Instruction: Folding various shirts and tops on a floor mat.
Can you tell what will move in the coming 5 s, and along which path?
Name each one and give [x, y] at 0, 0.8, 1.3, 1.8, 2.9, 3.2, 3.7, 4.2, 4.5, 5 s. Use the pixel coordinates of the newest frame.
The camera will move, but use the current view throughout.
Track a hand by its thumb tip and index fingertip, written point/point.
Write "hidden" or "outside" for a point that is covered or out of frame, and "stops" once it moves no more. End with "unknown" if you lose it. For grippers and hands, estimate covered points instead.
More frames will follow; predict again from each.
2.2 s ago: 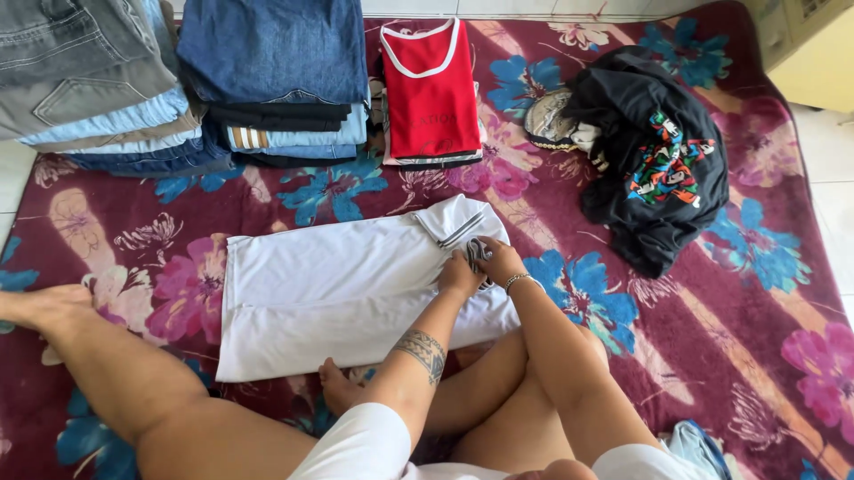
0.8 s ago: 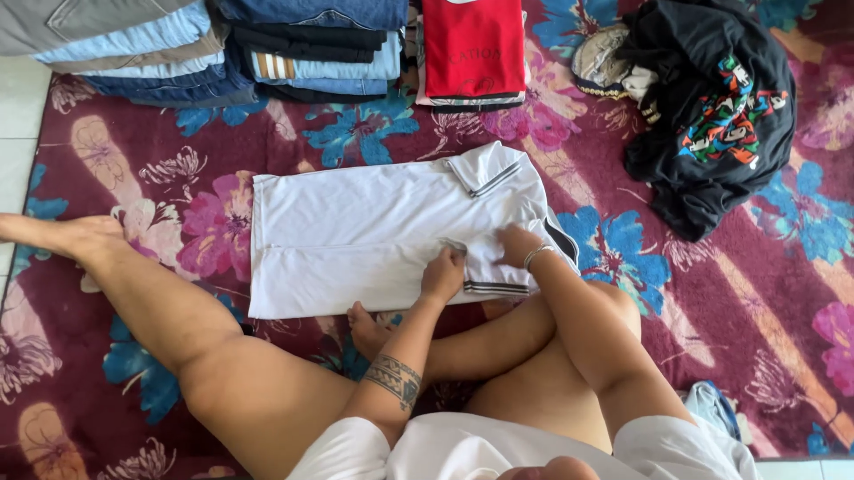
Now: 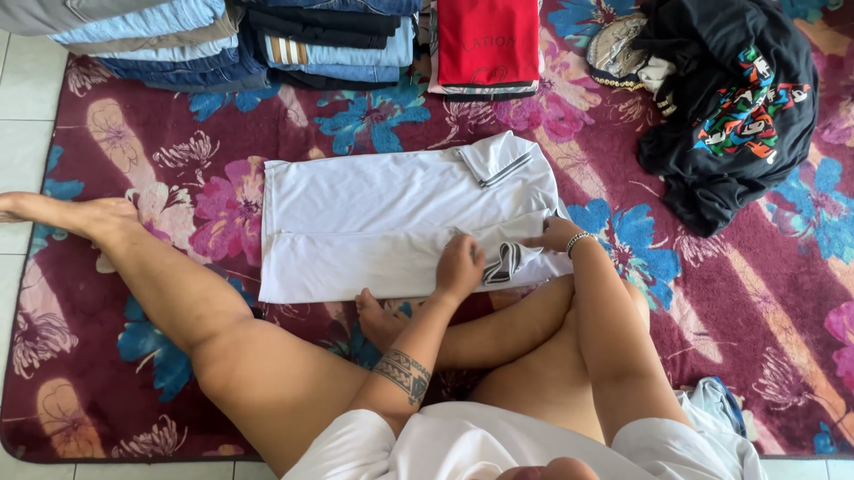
white polo shirt with grey collar: [407, 223] [410, 221] [428, 232] [421, 242] [417, 244] [408, 243] [407, 240] [408, 241] [437, 243] [494, 238]
left hand: [482, 250]/[473, 245] [396, 201]/[396, 192] [288, 197]/[291, 191] [298, 263]/[292, 248] [186, 165]/[152, 139] outside [2, 142]/outside outside outside [5, 167]/outside
right hand: [525, 241]/[543, 237] [527, 171]/[542, 159] [552, 168]/[565, 162] [518, 292]/[525, 280] [533, 218]/[533, 197] [536, 214]/[533, 208] [534, 211]/[551, 203] [530, 208]/[553, 202] [544, 194]/[553, 196] [536, 216]/[542, 212]

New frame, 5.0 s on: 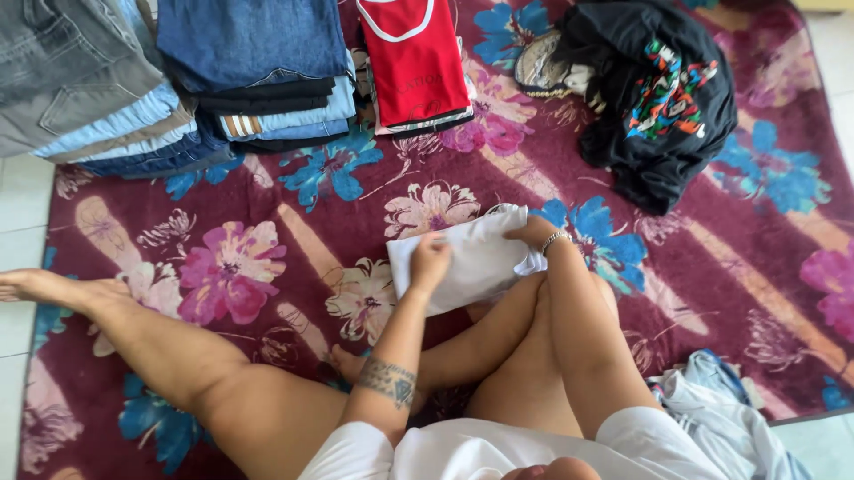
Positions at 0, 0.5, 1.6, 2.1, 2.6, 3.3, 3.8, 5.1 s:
white polo shirt with grey collar: [464, 261] [468, 258] [384, 242] [384, 239] [386, 241] [384, 234] [411, 231] [420, 39]
left hand: outside outside [289, 280]/[265, 280] [368, 293]/[360, 297] [339, 284]/[347, 287] [334, 304]/[379, 271] [381, 240]/[379, 222] [406, 129]/[393, 124]
right hand: [504, 233]/[510, 228] [490, 215]/[500, 221] [416, 273]/[427, 277] [407, 268]/[409, 273] [407, 272]/[403, 268] [400, 259]/[394, 254] [439, 220]/[433, 216] [490, 104]/[497, 97]

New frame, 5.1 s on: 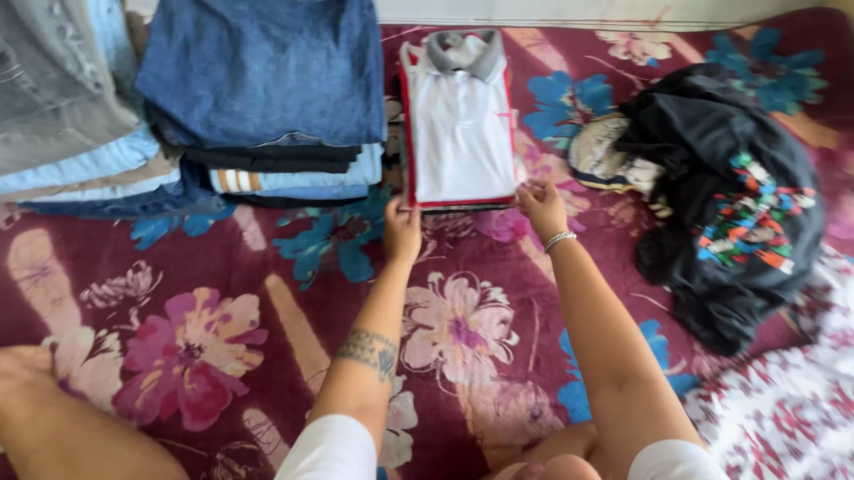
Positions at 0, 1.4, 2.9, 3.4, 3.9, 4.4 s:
black T-shirt with colorful star print: [734, 213] [529, 273] [457, 310] [453, 307] [453, 424] [323, 387]
left hand: [422, 209]/[407, 200] [340, 383]/[336, 377] [304, 405]/[299, 395] [310, 390]/[308, 381] [88, 467]/[43, 479] outside
right hand: [522, 193]/[531, 183] [507, 357]/[512, 323] [490, 349]/[486, 323] [497, 334]/[496, 321] outside unknown

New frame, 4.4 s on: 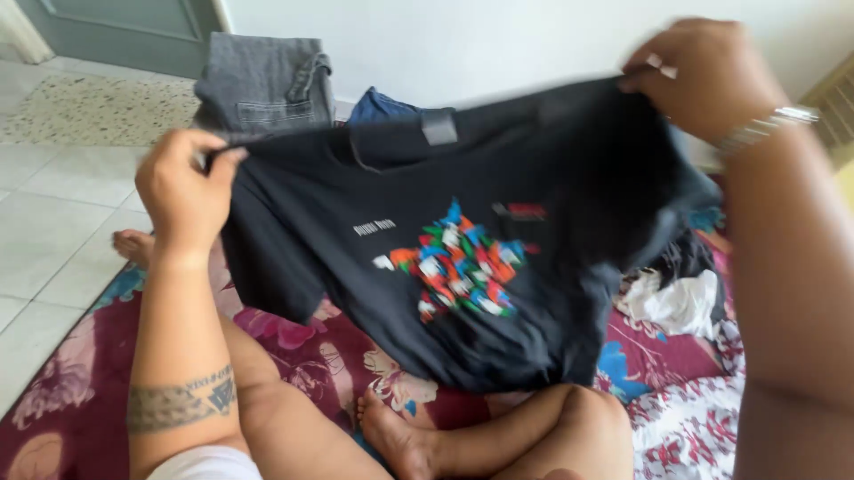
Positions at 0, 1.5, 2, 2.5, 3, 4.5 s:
black T-shirt with colorful star print: [454, 253] [417, 300] [424, 325] [448, 326] [430, 323] [459, 233]
left hand: [246, 157]/[225, 156] [266, 328]/[247, 315] [268, 315]/[263, 315] [220, 300]/[217, 304] [229, 276]/[225, 284] [197, 168]/[181, 161]
right hand: [633, 76]/[637, 64] [487, 408]/[472, 392] [543, 395]/[545, 383] [620, 300]/[617, 304] [553, 358]/[568, 368] [694, 173]/[699, 174]

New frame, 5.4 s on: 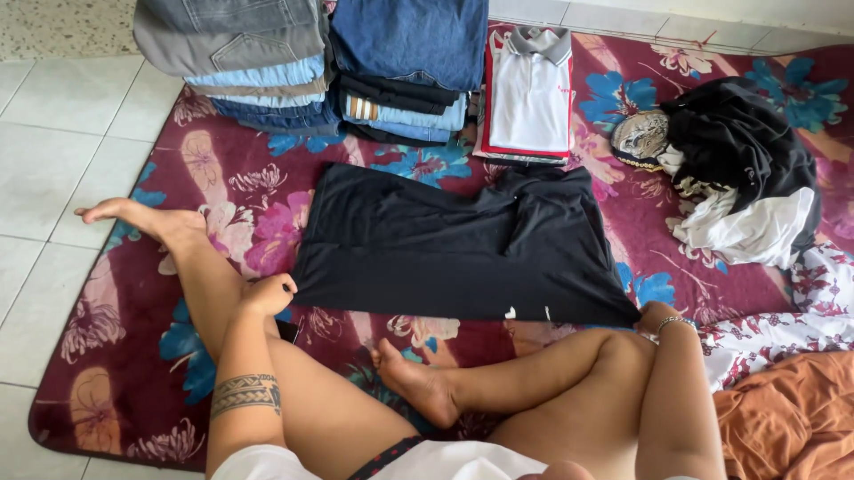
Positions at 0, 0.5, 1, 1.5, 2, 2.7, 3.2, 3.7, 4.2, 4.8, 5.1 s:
black T-shirt with colorful star print: [460, 251] [459, 261] [449, 263] [435, 280] [453, 262] [447, 264] [453, 267] stops
left hand: [289, 294]/[296, 292] [301, 276]/[303, 267] [521, 222]/[520, 221] [558, 202]/[553, 206] [470, 285]/[465, 284] [472, 310]/[467, 310] [467, 316]/[462, 315] [495, 285]/[482, 279] [473, 281]/[464, 280] [489, 309]/[479, 300] [490, 298]/[485, 294]
right hand: [629, 322]/[634, 312] [584, 261]/[600, 247] [594, 286]/[609, 274] [600, 350]/[612, 347] [605, 339]/[615, 335] [607, 342]/[609, 339] [617, 341]/[618, 342] [526, 314]/[533, 291] [520, 334]/[516, 273] [515, 335]/[513, 272] [514, 336]/[513, 273]

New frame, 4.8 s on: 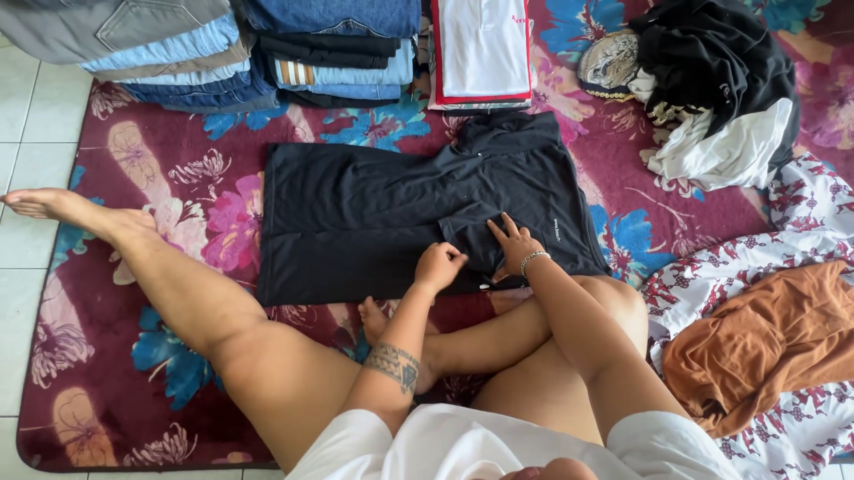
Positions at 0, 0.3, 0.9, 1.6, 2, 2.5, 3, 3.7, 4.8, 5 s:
black T-shirt with colorful star print: [424, 217] [427, 219] [422, 216] [425, 213] [417, 207] [433, 211] [426, 230] [421, 249] [413, 231] [402, 215]
left hand: [467, 262]/[456, 253] [466, 250]/[461, 246] [451, 275]/[449, 262] [455, 294]/[443, 275] [357, 194]/[353, 193] [266, 137]/[268, 140] [257, 240]/[254, 234] [257, 268]/[256, 255] [255, 216]/[246, 216] [244, 205]/[229, 208]
right hand: [496, 285]/[488, 219] [494, 286]/[488, 220] [448, 235]/[443, 219] [452, 208]/[457, 203] [511, 140]/[527, 129] [564, 87]/[567, 93] [591, 205]/[595, 205] [588, 244]/[606, 240] [577, 173]/[594, 169] [582, 161]/[601, 157]

